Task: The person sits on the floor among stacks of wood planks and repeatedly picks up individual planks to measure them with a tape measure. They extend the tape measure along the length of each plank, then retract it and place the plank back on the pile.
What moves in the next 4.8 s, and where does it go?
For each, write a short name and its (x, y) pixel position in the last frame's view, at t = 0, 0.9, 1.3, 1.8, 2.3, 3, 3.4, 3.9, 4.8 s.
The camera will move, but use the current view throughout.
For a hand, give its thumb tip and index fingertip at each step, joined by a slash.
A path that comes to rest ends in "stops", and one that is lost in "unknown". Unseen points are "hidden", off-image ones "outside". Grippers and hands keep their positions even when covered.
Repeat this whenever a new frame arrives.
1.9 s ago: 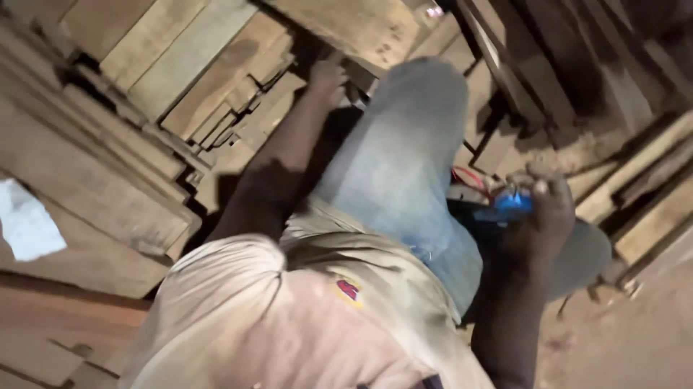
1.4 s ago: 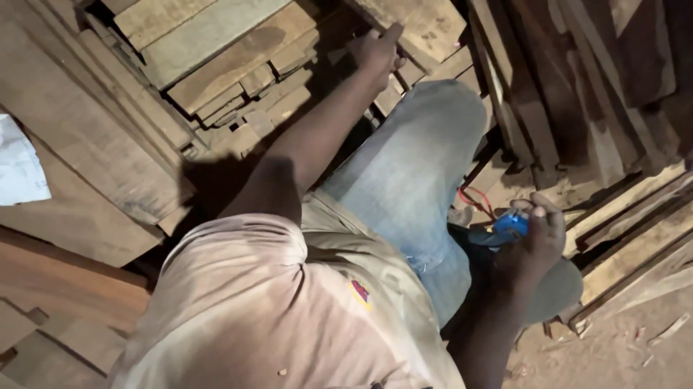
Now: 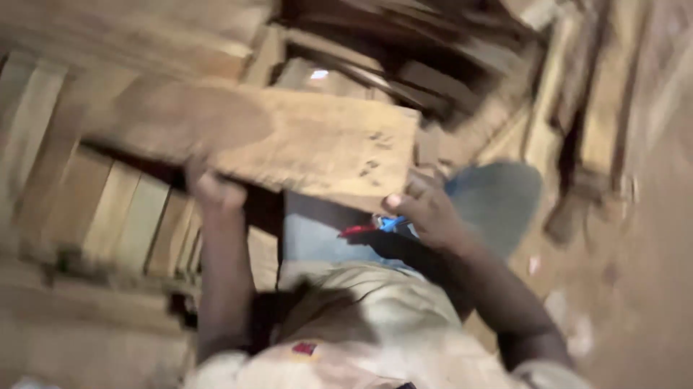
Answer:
blue tape measure: (392, 224) (690, 268) (552, 199) (428, 169) (418, 169) stops
wide plank with dark oval patch: (249, 135) outside (660, 101) stops
narrow brown plank: hidden (215, 100) (215, 100) (215, 100) (200, 102) (216, 138) (212, 139) (217, 129) (207, 145)
left hand: (202, 148)/(215, 121) (625, 157)/(643, 140) (309, 107)/(315, 105) (254, 134)/(261, 137) (218, 108)/(232, 112) (264, 165)/(270, 168) (270, 137)/(224, 160) (256, 138)/(233, 142) (245, 149)/(241, 143)
right hand: (391, 200)/(375, 184) outside (610, 184)/(571, 167) (449, 133)/(429, 132) (426, 137)/(417, 135) (433, 140)/(422, 137) (430, 142)/(420, 137) stops

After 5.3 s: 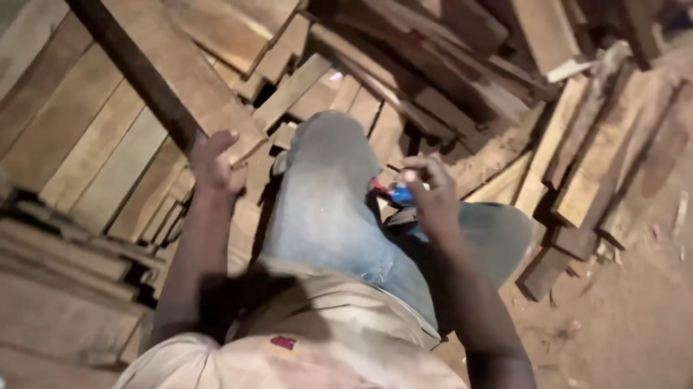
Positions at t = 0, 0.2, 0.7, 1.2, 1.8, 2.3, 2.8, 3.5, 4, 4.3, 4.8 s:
blue tape measure: (402, 194) (402, 210) (423, 237) (473, 213) (495, 168) (441, 175) (438, 177) (436, 175) (430, 177) (452, 198) (432, 252)
narrow brown plank: (179, 67) (282, 63) (556, 83) (579, 63) hidden hidden hidden hidden hidden hidden hidden
orange-brown plank with pale edge: (217, 30) (217, 30) (217, 30) (217, 30) (217, 30) (245, 40) (230, 52) (206, 85) (180, 100) (210, 42) (373, 42)
left hand: (233, 139)/(230, 108) (293, 150)/(308, 107) (439, 191)/(474, 163) (438, 145)/(455, 132) (290, 97)/(292, 96) (257, 54)/(268, 64) (244, 76)/(240, 88) (255, 134)/(223, 122) (199, 131)/(196, 132) (253, 142)/(247, 131) (392, 179)/(392, 130)
right hand: (407, 175)/(405, 167) (403, 193)/(400, 184) (443, 217)/(423, 202) (516, 190)/(476, 183) (533, 145)/(515, 128) (450, 150)/(441, 141) (447, 153)/(439, 143) (442, 151)/(437, 141) (436, 155)/(431, 144) (455, 179)/(458, 171) (417, 254)/(418, 219)

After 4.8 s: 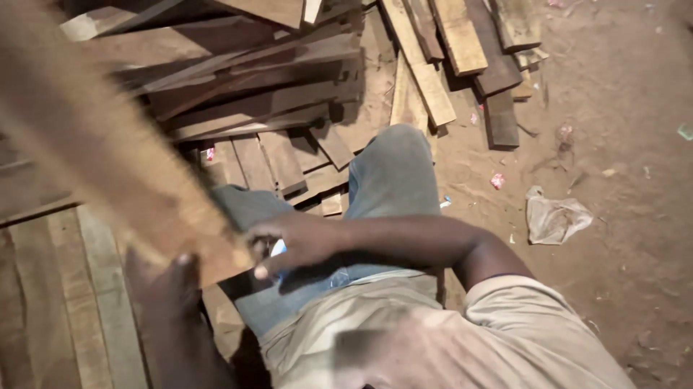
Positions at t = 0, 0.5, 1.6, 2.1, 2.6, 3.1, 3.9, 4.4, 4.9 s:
blue tape measure: (278, 255) (471, 99) (258, 201) (260, 208) (265, 220) (266, 216) (257, 212) (256, 218) (255, 220)
orange-brown plank with pale edge: (114, 162) (462, 26) (410, 10) stops
broad brown plank with pale edges: (72, 190) (72, 190) hidden (52, 286) (16, 377) (92, 345) (94, 349) (90, 345) (104, 336)
left hand: (185, 249)/(155, 217) (272, 162)/(259, 112) (101, 232)/(100, 225) (85, 298)/(95, 302) (99, 343)/(67, 359) (172, 308)/(161, 314) (134, 310)/(68, 364) (138, 304)/(72, 351) (131, 326)/(115, 328)
right hand: (261, 273)/(246, 246) (497, 77)/(475, 80) (243, 173)/(244, 174) (245, 182)/(244, 181) (250, 200)/(245, 193) (253, 196)/(247, 190) (241, 193)/(234, 184) (242, 199)/(234, 192) (243, 203)/(235, 195)

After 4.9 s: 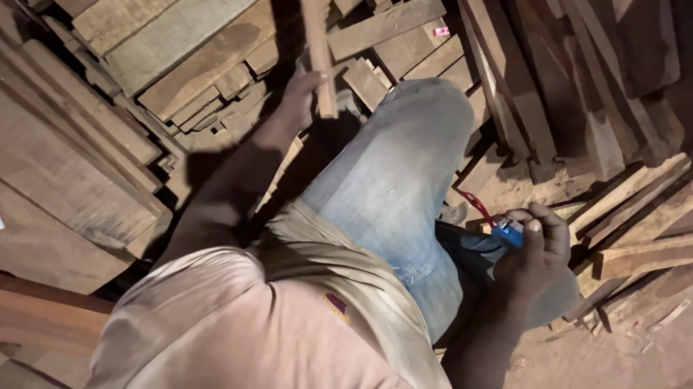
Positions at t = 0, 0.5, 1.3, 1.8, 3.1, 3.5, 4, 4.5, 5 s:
blue tape measure: (508, 232) (507, 236) (506, 236) (489, 243) (498, 234) (493, 236) (472, 240) (532, 309) (631, 386)
broad brown plank with pale edges: (317, 52) (315, 62) (291, 44) outside outside outside (682, 176) outside outside
left hand: (327, 76)/(311, 48) (301, 77)/(308, 80) (288, 58)/(266, 65) (343, 12)/(322, 4) outside outside (677, 194)/(678, 164) outside (601, 181)/(614, 152)
right hand: (534, 223)/(535, 208) (533, 223)/(533, 209) (530, 226)/(530, 210) (511, 231)/(511, 220) (527, 222)/(520, 212) (517, 234)/(510, 211) (492, 239)/(495, 219) (551, 330)/(567, 293) outside

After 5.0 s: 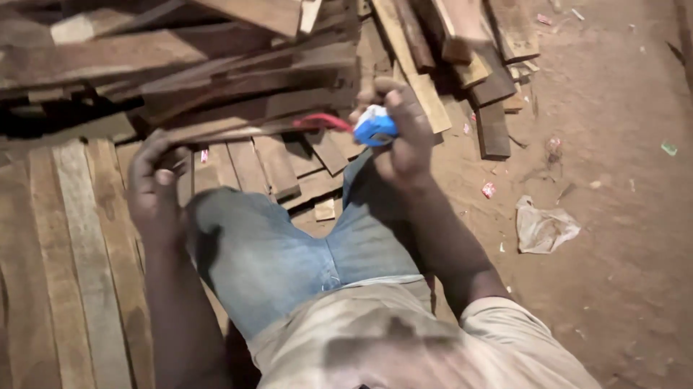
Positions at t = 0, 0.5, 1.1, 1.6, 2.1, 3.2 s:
blue tape measure: (375, 128) (235, 189) (242, 193) (246, 185) (239, 187) (258, 220)
narrow tan plank with dark streak: (119, 259) (119, 259) outside outside outside (162, 150)
left hand: (161, 175)/(158, 144) (148, 324)/(102, 351) (145, 330)/(92, 361) (145, 343)/(123, 348) (127, 337)/(123, 349) (6, 103)/outside
right hand: (396, 95)/(379, 84) (229, 174)/(218, 163) (234, 176)/(221, 166) (228, 154)/(226, 156) (223, 159)/(218, 159) (240, 207)/(229, 195)

